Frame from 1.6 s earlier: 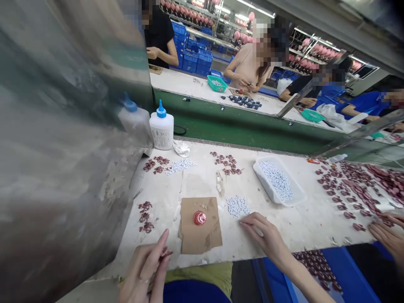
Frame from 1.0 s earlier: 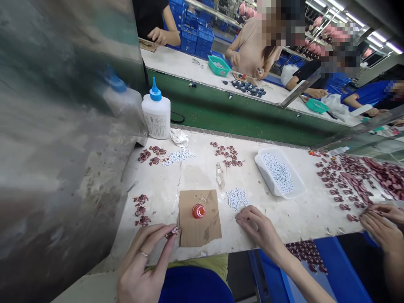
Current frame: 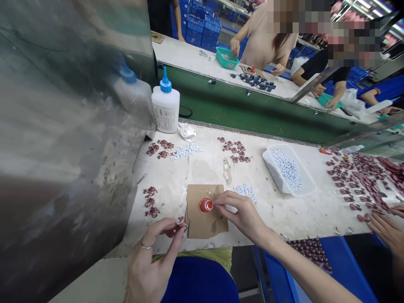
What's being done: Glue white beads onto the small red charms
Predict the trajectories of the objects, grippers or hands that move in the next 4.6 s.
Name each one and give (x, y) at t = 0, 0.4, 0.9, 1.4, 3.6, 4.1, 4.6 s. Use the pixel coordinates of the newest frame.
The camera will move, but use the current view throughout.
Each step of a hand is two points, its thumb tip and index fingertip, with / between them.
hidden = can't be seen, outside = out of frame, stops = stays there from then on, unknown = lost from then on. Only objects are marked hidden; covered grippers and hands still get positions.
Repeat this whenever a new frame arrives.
small dark red charm: (177, 227) (190, 230) (210, 236) (210, 235) hidden hidden hidden
tiny white bead: (212, 204) (217, 206) (220, 230) (215, 234) hidden hidden hidden
tiny white bead: hidden hidden hidden hidden (246, 209) (244, 209) (217, 203)
left hand: (178, 231)/(177, 224) (183, 232)/(191, 225) (201, 238)/(213, 229) (205, 242)/(213, 235) unknown
right hand: (218, 204)/(212, 207) (221, 207)/(218, 209) (224, 234)/(221, 234) (219, 238)/(214, 236) (251, 210)/(245, 211) (249, 213)/(244, 215) (219, 205)/(217, 204)

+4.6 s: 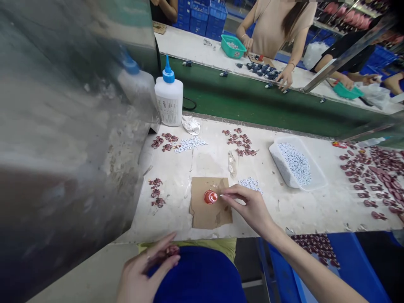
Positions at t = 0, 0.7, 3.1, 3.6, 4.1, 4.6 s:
small dark red charm: (172, 250) (202, 226) hidden hidden hidden hidden
small dark red charm: hidden hidden hidden hidden (178, 239) (189, 223)
tiny white bead: (220, 195) (219, 206) hidden hidden hidden hidden
tiny white bead: hidden hidden hidden hidden (240, 205) (219, 195)
left hand: (176, 259)/(174, 241) (203, 228)/(208, 221) unknown
right hand: (223, 197)/(221, 196) (224, 208)/(220, 209) (249, 202)/(245, 202) (246, 209)/(239, 206) (244, 206)/(242, 208) (226, 199)/(220, 197)

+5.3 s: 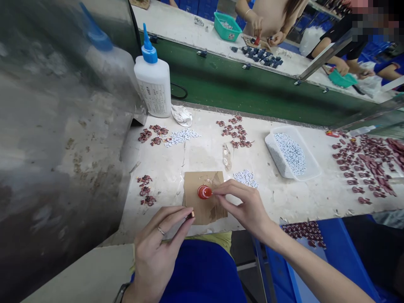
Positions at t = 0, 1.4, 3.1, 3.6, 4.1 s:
small dark red charm: (190, 215) (237, 142) hidden hidden hidden
small dark red charm: hidden hidden hidden (176, 226) (187, 215)
tiny white bead: hidden hidden (237, 190) (213, 191) (211, 195)
right hand: (218, 197)/(212, 198) (240, 141)/(238, 138) (242, 194)/(236, 194) (220, 194)/(215, 194) (217, 197)/(211, 198)

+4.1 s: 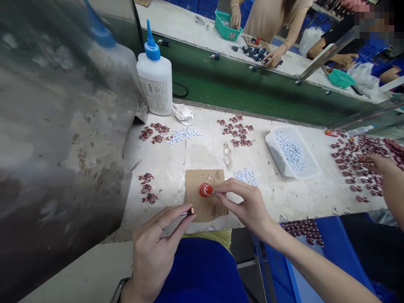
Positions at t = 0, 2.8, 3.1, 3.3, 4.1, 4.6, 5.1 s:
right hand: (219, 194)/(213, 195) (249, 189)/(245, 184) (254, 196)/(247, 193) (253, 195)/(247, 193) (243, 190)/(237, 186) (237, 194)/(230, 193) (238, 196)/(233, 196)

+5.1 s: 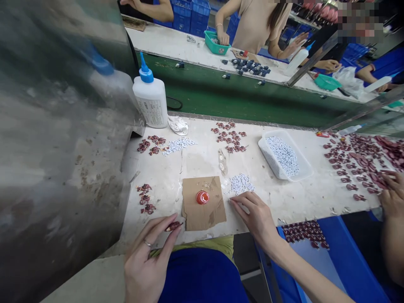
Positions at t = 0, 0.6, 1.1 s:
tiny white bead: (230, 199) (213, 196) (208, 196)
right hand: (235, 202)/(230, 202) (219, 197)/(214, 198) (213, 197)/(207, 200)

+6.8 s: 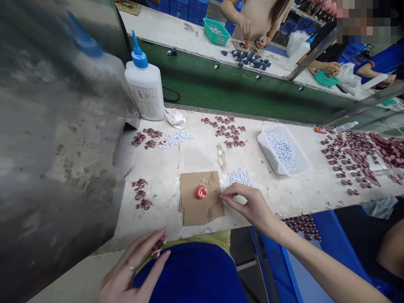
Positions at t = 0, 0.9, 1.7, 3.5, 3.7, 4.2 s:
small dark red charm: (158, 247) (184, 220) (193, 222) hidden hidden hidden
tiny white bead: (221, 196) (209, 191) (199, 218) hidden hidden hidden
left hand: (165, 249)/(166, 232) (184, 223)/(188, 217) (192, 226)/(194, 219) unknown
right hand: (225, 197)/(223, 199) (214, 193)/(209, 193) (206, 222)/(200, 222) (244, 187)/(238, 186) (243, 194)/(237, 193) (244, 199)/(239, 200)

